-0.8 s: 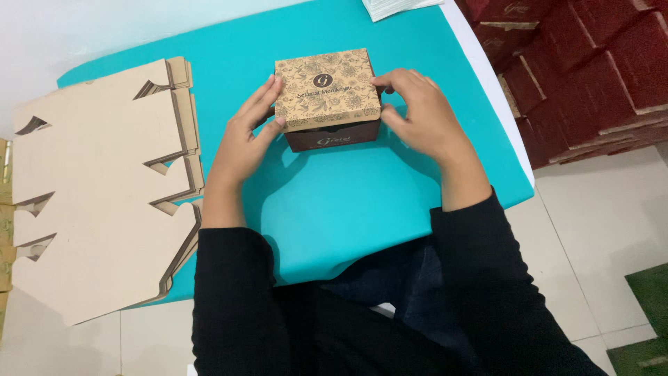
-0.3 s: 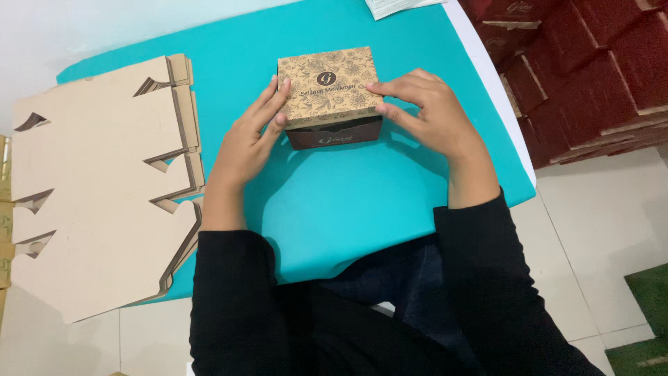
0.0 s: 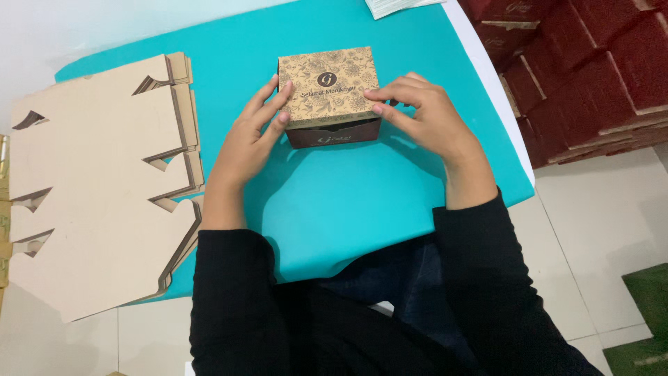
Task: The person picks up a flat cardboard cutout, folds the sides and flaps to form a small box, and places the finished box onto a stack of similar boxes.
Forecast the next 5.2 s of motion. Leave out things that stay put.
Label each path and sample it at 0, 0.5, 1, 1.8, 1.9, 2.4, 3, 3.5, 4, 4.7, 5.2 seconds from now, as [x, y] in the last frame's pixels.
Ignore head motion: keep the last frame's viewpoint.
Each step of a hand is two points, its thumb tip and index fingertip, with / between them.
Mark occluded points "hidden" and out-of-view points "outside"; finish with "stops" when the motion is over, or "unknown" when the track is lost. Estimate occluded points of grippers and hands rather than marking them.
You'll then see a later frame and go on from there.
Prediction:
white paper napkin: hidden hidden hidden hidden hidden hidden outside outside outside outside [320, 100]
left hand: [286, 114]/[293, 86] [285, 115]/[290, 83] [305, 134]/[293, 84] [298, 126]/[289, 84] [298, 123]/[288, 82] [298, 117]/[289, 82] [295, 90]/[297, 80] [308, 92]/[313, 84] [305, 96]/[312, 87] [307, 95]/[312, 86] [303, 84]/[309, 79]
right hand: [374, 109]/[365, 97] [371, 116]/[362, 94] [378, 111]/[369, 74] [381, 109]/[368, 90] [384, 110]/[369, 82] [368, 102]/[368, 76] [380, 79]/[363, 71] outside outside outside [343, 101]/[336, 102]

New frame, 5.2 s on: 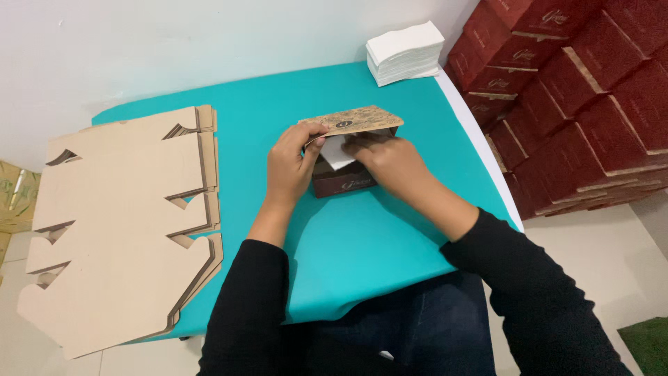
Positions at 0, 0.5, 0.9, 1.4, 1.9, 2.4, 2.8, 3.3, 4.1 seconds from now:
white paper napkin: [339, 151] [339, 164] [354, 164] [354, 164] hidden hidden hidden hidden hidden
left hand: [324, 138]/[329, 133] [327, 140]/[329, 134] [328, 147]/[329, 139] [332, 162]/[334, 144] [338, 172]/[318, 121] [327, 191]/[313, 142] [319, 174]/[321, 148] [318, 175]/[328, 156] [317, 167]/[301, 139]
right hand: [356, 152]/[351, 153] [352, 168]/[356, 175] [391, 141]/[383, 116] [395, 158]/[390, 130] [396, 164]/[390, 140] [386, 170]/[383, 138] [382, 162]/[379, 146] [388, 160]/[383, 150] [387, 175]/[387, 147]

